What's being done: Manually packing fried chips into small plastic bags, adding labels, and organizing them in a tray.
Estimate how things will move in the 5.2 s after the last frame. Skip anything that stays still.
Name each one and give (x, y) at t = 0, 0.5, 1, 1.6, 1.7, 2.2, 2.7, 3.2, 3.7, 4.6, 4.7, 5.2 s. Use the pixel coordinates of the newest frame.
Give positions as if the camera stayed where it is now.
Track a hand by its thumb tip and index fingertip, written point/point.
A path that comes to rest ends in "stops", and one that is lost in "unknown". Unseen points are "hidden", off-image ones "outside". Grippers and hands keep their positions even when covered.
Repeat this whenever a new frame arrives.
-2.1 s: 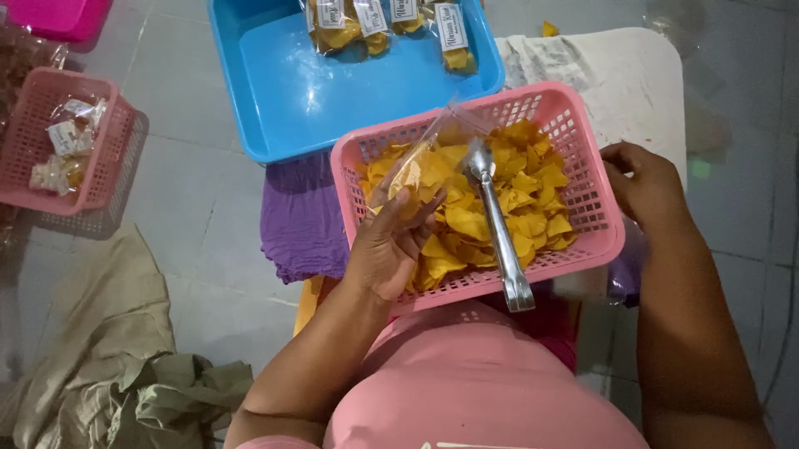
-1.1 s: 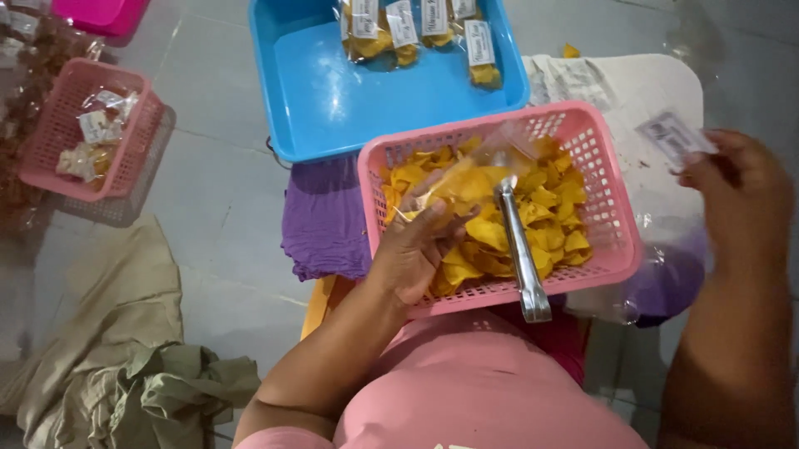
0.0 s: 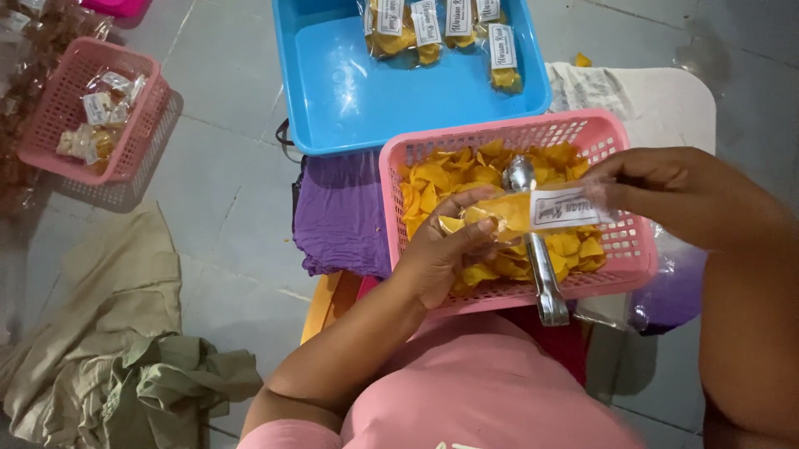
filled clear bag of chips: (518, 211) (513, 209) (512, 206) (508, 204) (508, 205) (506, 207) (505, 207) (501, 206) (504, 208) (516, 243) (515, 243) (518, 235)
white printed paper label: (569, 206) (563, 201) (540, 203) (533, 204) (534, 204) (537, 207) (528, 210) (511, 205) (503, 212) hidden hidden hidden
left hand: (489, 222)/(488, 195) (486, 219)/(487, 195) (486, 222)/(485, 193) (484, 220)/(482, 192) (483, 220)/(481, 194) (483, 220)/(482, 195) (485, 221)/(482, 197) (452, 205)/(477, 188) (455, 204)/(481, 184) (519, 269)/(531, 230) (522, 268)/(530, 230) (523, 259)/(524, 223)
right hand: (595, 190)/(579, 196) (579, 216)/(562, 185) (565, 193)/(561, 189) (562, 191)/(560, 187) (557, 208)/(557, 186) (561, 204)/(557, 195) (557, 199)/(562, 190) (557, 192)/(555, 186) (574, 197)/(554, 186) (558, 257)/(535, 244) (562, 257)/(544, 245) (595, 237)/(594, 208)

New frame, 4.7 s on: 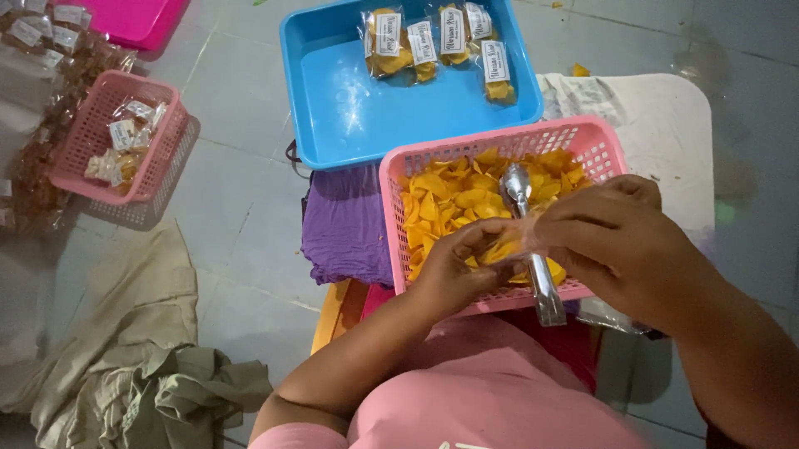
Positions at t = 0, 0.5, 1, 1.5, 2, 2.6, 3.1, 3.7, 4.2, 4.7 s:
filled clear bag of chips: (507, 243) (511, 236) (506, 239) (517, 239) (510, 244) (512, 246) (504, 234) (496, 240) (489, 240) (496, 226)
white printed paper label: hidden hidden (506, 251) (508, 253) (509, 255) (512, 257) (502, 246) (494, 255) (489, 252) (496, 238)
left hand: (515, 268)/(521, 231) (515, 258)/(516, 224) (515, 258)/(511, 219) (498, 248)/(503, 207) (495, 236)/(499, 230) (480, 227)/(491, 222) (473, 226)/(474, 227) (480, 225)/(479, 228) (470, 225)/(469, 222) (480, 232)/(485, 215)
right hand: (550, 254)/(531, 243) (577, 232)/(575, 205) (534, 244)/(544, 194) (554, 239)/(546, 224) (540, 233)/(532, 227) (547, 233)/(541, 221) (547, 229)/(541, 221) (528, 225)/(555, 205) (515, 232)/(511, 210) (521, 228)/(520, 213)

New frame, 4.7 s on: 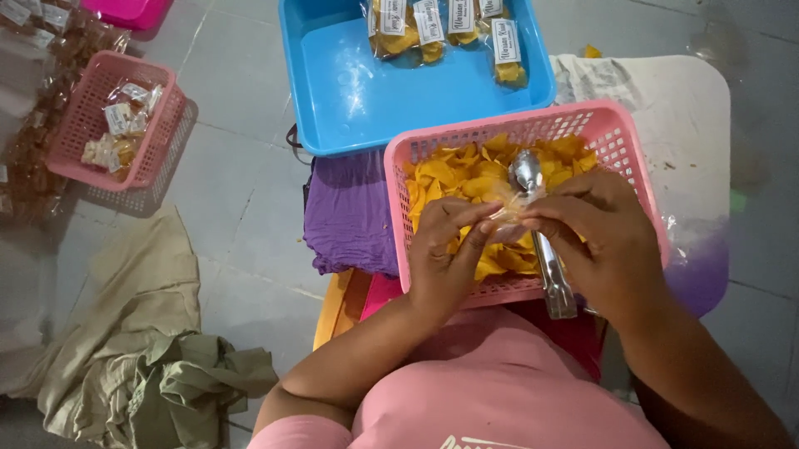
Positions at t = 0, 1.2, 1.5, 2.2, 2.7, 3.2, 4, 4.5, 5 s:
filled clear bag of chips: (506, 218) (431, 1) (410, 12) (393, 26) stops
white printed paper label: (506, 231) outside (413, 2) (392, 18) stops
left hand: (489, 224)/(495, 206) outside outside (718, 423)/(713, 428) (616, 347)/(631, 333) (604, 340)/(616, 309) (606, 338)/(622, 307) (615, 331)/(631, 292) (606, 327)/(617, 294)
right hand: (532, 220)/(531, 205) (694, 231)/(703, 208) (720, 252)/(727, 235) (699, 288)/(680, 273) (649, 268)/(650, 257) (657, 288)/(668, 270) (653, 273)/(658, 267) (645, 274)/(647, 264) (647, 263)/(652, 258)

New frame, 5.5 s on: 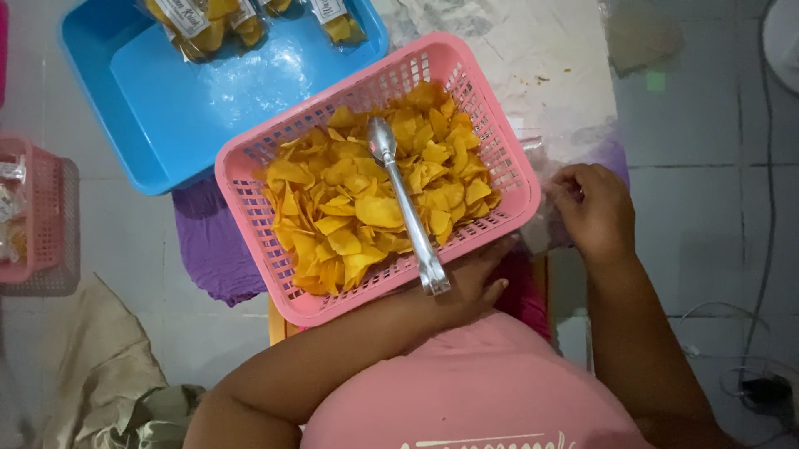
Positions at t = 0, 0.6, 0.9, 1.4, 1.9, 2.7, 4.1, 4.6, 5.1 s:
clear plastic bag: (542, 206) (549, 207) (550, 206) (560, 187) (521, 210) (386, 289) (229, 278) (289, 285) (259, 177)
left hand: (502, 282)/(514, 228) (510, 283)/(520, 228) (507, 287)/(518, 231) (504, 286)/(513, 233) (507, 291)/(521, 232) (416, 254)/(410, 186) (321, 210)/(327, 192) (326, 246)/(344, 240) (213, 176)/(216, 131)
right hand: (554, 189)/(557, 182) (549, 194)/(557, 188) (568, 175)/(560, 179) (587, 174)/(584, 170) (690, 165)/(691, 167) (468, 236)/(478, 247) (357, 239)/(351, 221) (432, 216)/(397, 229) (425, 197)/(394, 125)

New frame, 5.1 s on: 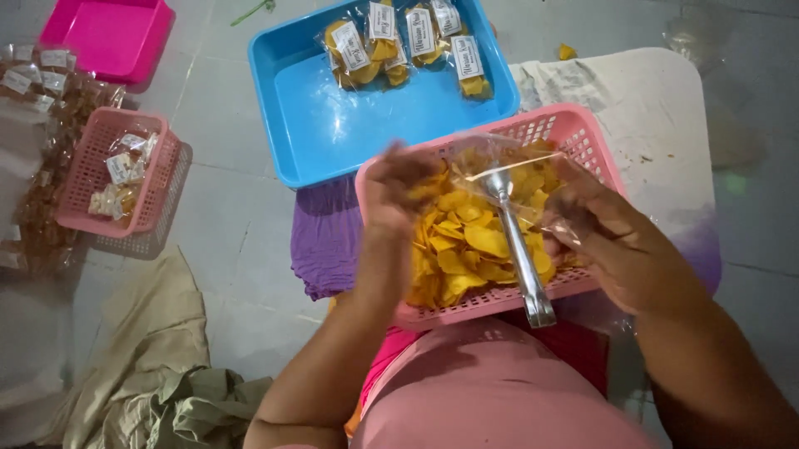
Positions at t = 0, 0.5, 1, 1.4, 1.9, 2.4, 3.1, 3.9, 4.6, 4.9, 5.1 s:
clear plastic bag: (512, 181) (463, 215) (408, 211) (411, 220) (412, 215) (408, 216) (410, 217) (412, 215) (418, 211) (396, 216) (389, 217)
metal tongs: (518, 246) (518, 246) (518, 246) (536, 243) (603, 244) (668, 222) (681, 216) (628, 219) (637, 215) (619, 268) (622, 326)
left hand: (399, 177)/(407, 144) (431, 188)/(419, 147) (352, 172)/(350, 152) (358, 178)/(361, 155) (369, 173)/(370, 153) (369, 174)/(369, 154) (369, 173)/(370, 154) (372, 171)/(372, 154) (371, 172)/(376, 156) (341, 178)/(345, 157) (332, 182)/(336, 162)
right hand: (565, 232)/(558, 167) (505, 263)/(485, 208) (544, 339)/(529, 293) (555, 304)/(550, 273) (631, 263)/(636, 247) (716, 232)/(733, 227) (782, 215)/(769, 203) (656, 216)/(653, 211) (751, 213)/(734, 204) (728, 325)/(723, 292) (677, 377)/(680, 350)

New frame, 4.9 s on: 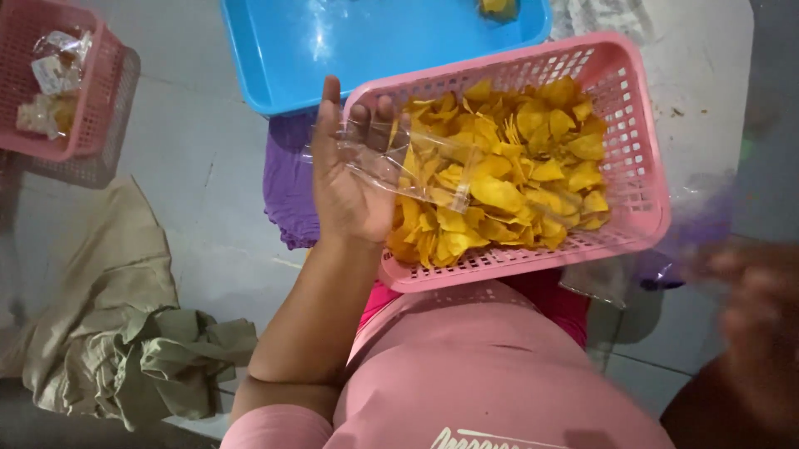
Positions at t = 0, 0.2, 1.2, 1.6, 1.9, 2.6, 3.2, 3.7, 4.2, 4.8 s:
clear plastic bag: (393, 162) (384, 162) (378, 170) (417, 175) (423, 146) (447, 142) (396, 125) (405, 128) (407, 125) (410, 132)
metal tongs: (637, 237) (640, 304) (631, 204) (602, 181) (587, 173) (597, 167) (663, 207) (647, 198) (646, 176) (681, 150)
left hand: (327, 108)/(332, 80) (315, 113)/(320, 86) (326, 142)/(325, 96) (392, 148)/(392, 112) (377, 135)/(402, 90) (401, 147)/(451, 145) (343, 133)/(362, 119) (353, 134)/(373, 117) (356, 133)/(368, 119) (360, 134)/(364, 82)
right hand: (747, 307)/(752, 272) (689, 360)/(705, 336) (742, 186)/(730, 185) (680, 161)/(667, 172) (665, 161)/(654, 173) (682, 164)/(670, 172) (772, 214)/(764, 201) (681, 196)/(694, 189) (696, 162)/(703, 167) (779, 191)/(774, 159)

